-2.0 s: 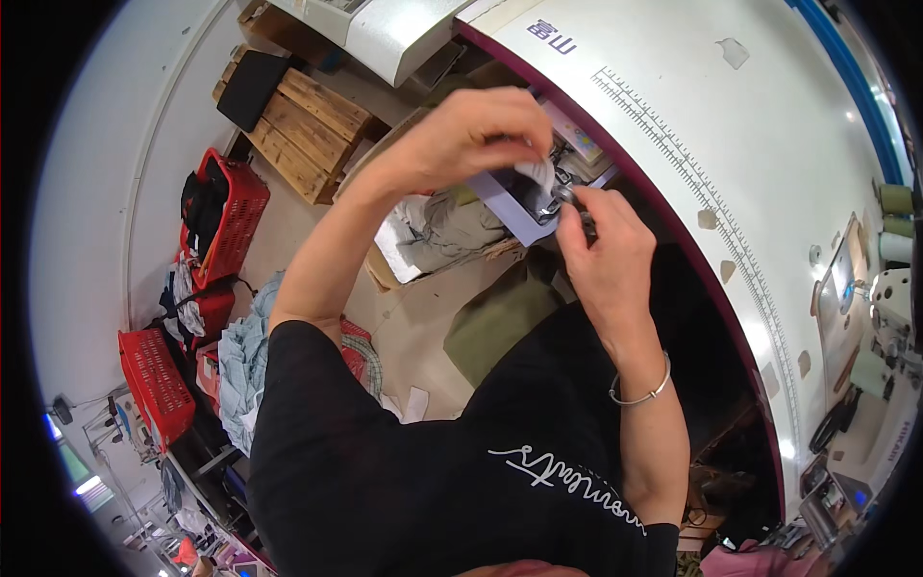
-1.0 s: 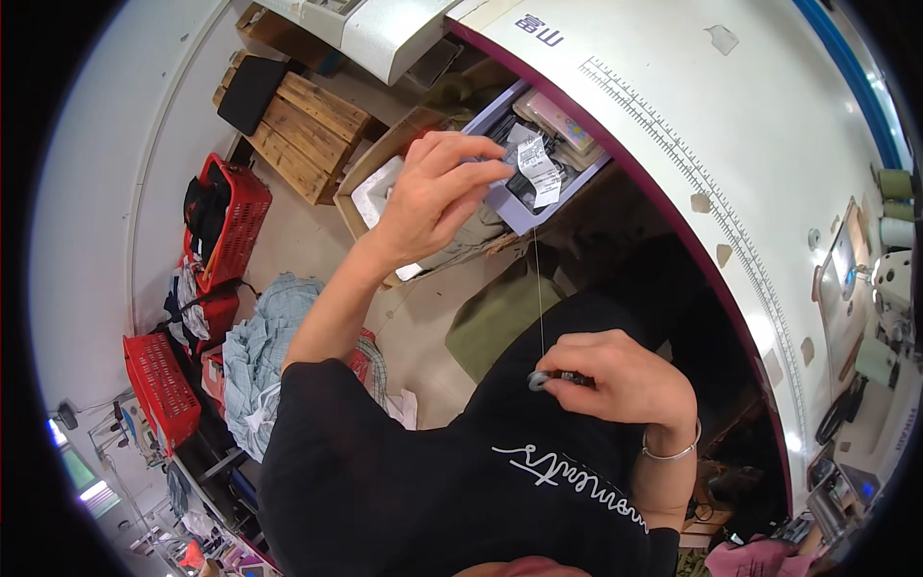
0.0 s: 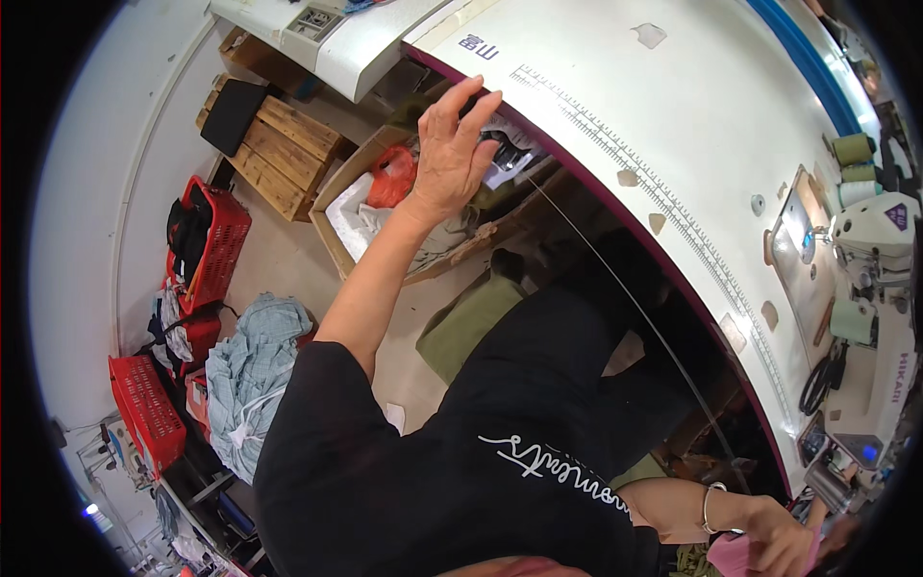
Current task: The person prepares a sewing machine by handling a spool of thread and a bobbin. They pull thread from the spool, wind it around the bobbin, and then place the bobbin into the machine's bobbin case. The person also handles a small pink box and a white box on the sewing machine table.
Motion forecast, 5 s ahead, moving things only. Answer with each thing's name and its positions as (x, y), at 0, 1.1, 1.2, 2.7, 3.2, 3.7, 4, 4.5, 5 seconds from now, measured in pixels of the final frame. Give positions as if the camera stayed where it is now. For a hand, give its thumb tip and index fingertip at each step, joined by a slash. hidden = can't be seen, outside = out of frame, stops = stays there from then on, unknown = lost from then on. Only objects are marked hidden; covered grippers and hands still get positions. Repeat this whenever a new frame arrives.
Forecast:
metal bobbin with case: hidden (726, 344) (722, 353) (744, 366) (729, 371) (719, 341) (727, 327) (717, 299) (715, 312)
loose grey thread: hidden hidden hidden hidden hidden (732, 353) (727, 349) (703, 368) (726, 370)
left hand: (495, 143)/(499, 95) (704, 352)/(744, 339) (706, 345)/(742, 344) (712, 355)/(753, 346) (714, 379)/(746, 361) (713, 351)/(725, 335) (730, 320)/(730, 308) (715, 287)/(724, 284) (709, 311)/(723, 300)
right hand: outside (725, 350)/(712, 329) (723, 350)/(708, 332) (752, 371)/(744, 329) (742, 370)/(730, 319) (735, 376)/(715, 378) (724, 373)/(713, 365) (696, 408)/(695, 401) (751, 439)/(726, 449)

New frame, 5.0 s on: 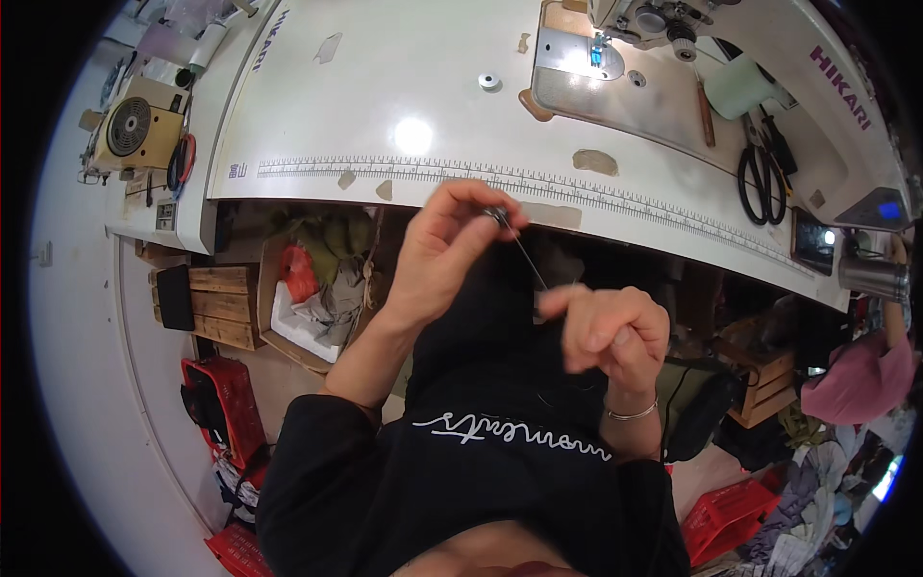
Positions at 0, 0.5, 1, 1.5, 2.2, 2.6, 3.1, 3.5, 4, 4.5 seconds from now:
metal bobbin with case: (496, 216) (385, 169) (479, 227) (465, 221) (510, 262) (499, 260) (492, 259) (376, 199) (504, 270) (501, 261)
loose grey thread: (531, 265) (504, 272) (550, 261) (558, 296) (557, 286) (548, 314) (494, 329) (545, 290) (572, 292) (558, 329)
left hand: (489, 221)/(496, 199) (382, 175)/(376, 153) (473, 232)/(475, 209) (459, 229)/(460, 204) (505, 262)/(516, 245) (493, 267)/(500, 243) (490, 266)/(489, 239) (371, 210)/(364, 186) (495, 273)/(500, 257) (494, 261)/(503, 247)
right hand: (622, 321)/(592, 350) (649, 313)/(653, 310) (599, 303)/(583, 306) (683, 318)/(684, 303) (614, 279)/(598, 250) (549, 302)/(534, 308) (509, 345)/(497, 341) (619, 326)/(609, 325) (617, 292)/(611, 280) (564, 347)/(552, 347)

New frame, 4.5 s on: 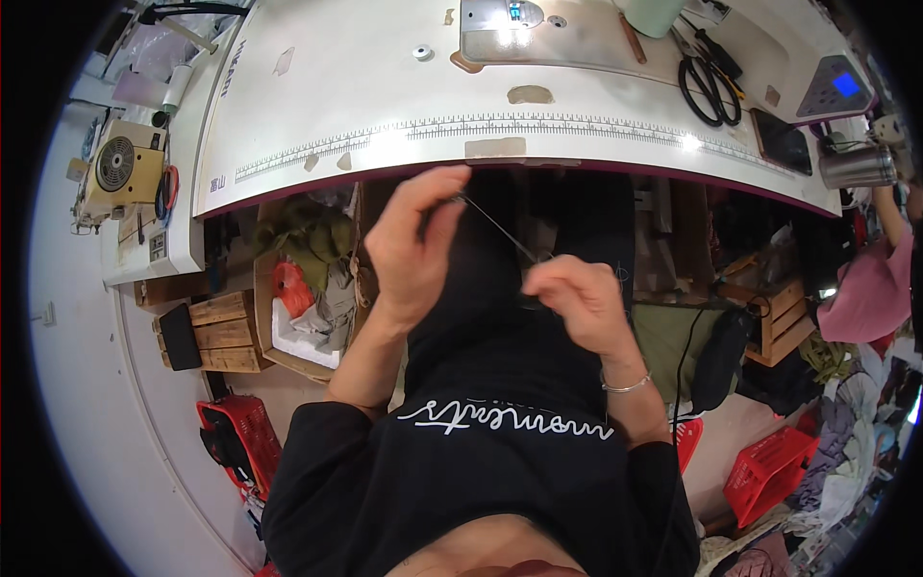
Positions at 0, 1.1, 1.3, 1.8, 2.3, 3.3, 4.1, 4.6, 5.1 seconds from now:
metal bobbin with case: (454, 198) (380, 175) (308, 158) (499, 231) (285, 172) (288, 174) (434, 196) (459, 209) hidden
loose grey thread: (526, 257) (593, 283) (666, 280) (537, 276) (641, 269) (658, 265) (609, 238) (515, 259) (494, 224)
left hand: (449, 201)/(452, 181) (377, 182)/(372, 161) (308, 168)/(299, 147) (491, 225)/(496, 212) (292, 180)/(280, 162) (294, 184)/(282, 166) (436, 202)/(435, 180) (462, 217)/(462, 197) (467, 229)/(471, 213)
right hand: (540, 277)/(528, 281) (648, 261)/(635, 273) (720, 299)/(717, 285) (505, 274)/(487, 262) (730, 287)/(727, 274) (727, 279)/(723, 266) (645, 225)/(624, 222) (526, 243)/(511, 260) (486, 249)/(485, 241)

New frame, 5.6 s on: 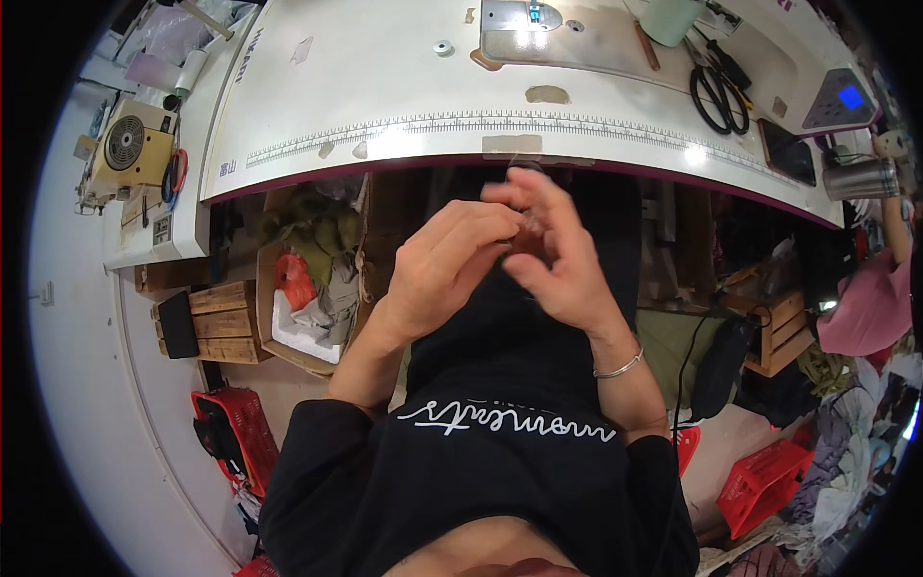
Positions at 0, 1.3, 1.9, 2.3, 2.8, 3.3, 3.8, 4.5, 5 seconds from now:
metal bobbin with case: hidden hidden (468, 207) (399, 194) (321, 183) (257, 178) hidden hidden hidden
loose grey thread: (529, 224) (537, 211) (542, 225) (504, 249) (562, 286) (676, 291) (651, 279) (608, 259) (508, 252)
left hand: (494, 239)/(505, 221) (470, 216)/(478, 196) (466, 212)/(472, 189) (475, 219)/(486, 198) (387, 182)/(393, 160) (263, 186)/(257, 167) (463, 224)/(466, 208) (307, 195)/(298, 177) (456, 226)/(460, 207)
right hand: (505, 245)/(509, 192) (517, 232)/(522, 178) (550, 230)/(534, 232) (503, 245)/(494, 247) (593, 266)/(573, 283) (685, 288)/(685, 288) (478, 254)/(471, 221) (717, 259)/(717, 248) (494, 264)/(485, 239)

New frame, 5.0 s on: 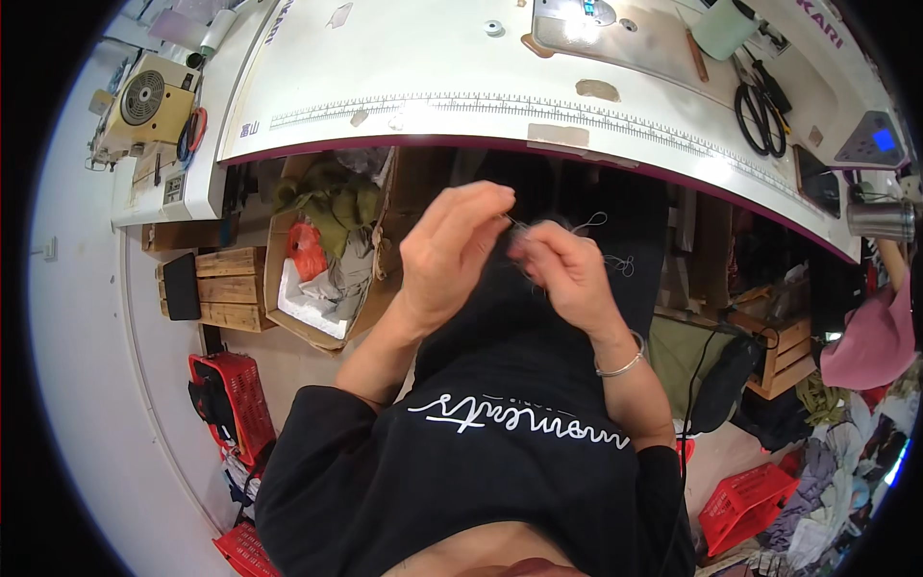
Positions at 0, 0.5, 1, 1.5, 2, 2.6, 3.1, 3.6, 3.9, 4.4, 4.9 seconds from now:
metal bobbin with case: hidden (297, 159) (306, 158) (316, 157) (318, 159) (320, 161) (365, 153) (412, 148) (359, 118) hidden hidden
loose grey thread: (541, 245) (721, 299) (525, 230) (735, 293) (539, 210) (741, 303) (524, 216) (709, 262) (736, 299) (610, 219) (655, 204)
left hand: (492, 212)/(501, 193) (308, 163)/(299, 144) (498, 223)/(508, 203) (319, 164)/(310, 146) (485, 214)/(493, 201) (330, 170)/(322, 149) (489, 214)/(500, 197) (405, 155)/(407, 129) (365, 124)/(365, 103) (609, 198)/(634, 182) (629, 208)/(656, 196)
right hand: (526, 255)/(519, 228) (756, 297)/(755, 286) (523, 248)/(513, 226) (756, 295)/(755, 282) (553, 249)/(534, 192) (759, 299)/(761, 288) (517, 246)/(503, 222) (734, 270)/(728, 265) (748, 297)/(748, 289) (612, 236)/(601, 220) (635, 223)/(622, 212)

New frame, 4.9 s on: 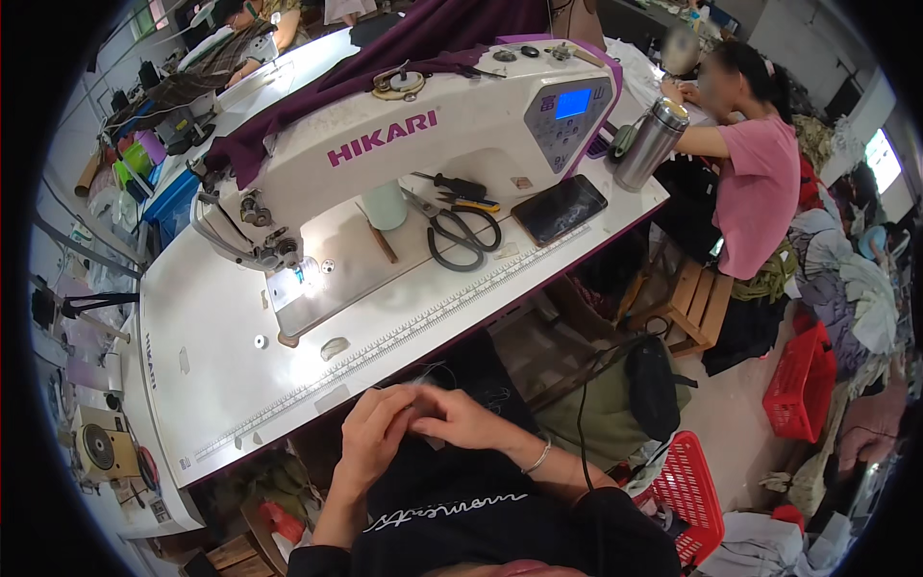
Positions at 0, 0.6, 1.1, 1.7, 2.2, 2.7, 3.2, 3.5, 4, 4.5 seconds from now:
metal bobbin with case: hidden hidden (302, 387) hidden hidden hidden (350, 403) (358, 404) (372, 406) (357, 395)
loose grey thread: (425, 384) (490, 368) (538, 353) (508, 377) (481, 398) (525, 341) (422, 413) (414, 382) (435, 368) (422, 396)
left hand: (404, 408)/(408, 393) (391, 410)/(393, 394) (300, 389)/(296, 373) (376, 405)/(375, 391) (305, 393)/(300, 377) (290, 408)/(283, 392) (346, 405)/(344, 391) (385, 410)/(387, 397) (367, 407)/(369, 393) (353, 403)/(354, 387)
right hand: (418, 410)/(408, 407) (400, 418)/(392, 417) (559, 346)/(554, 354) (452, 381)/(440, 368) (502, 379)/(497, 391) (521, 340)/(512, 347) (427, 407)/(424, 419) (409, 411)/(390, 378) (428, 397)/(414, 385) (431, 395)/(421, 408)

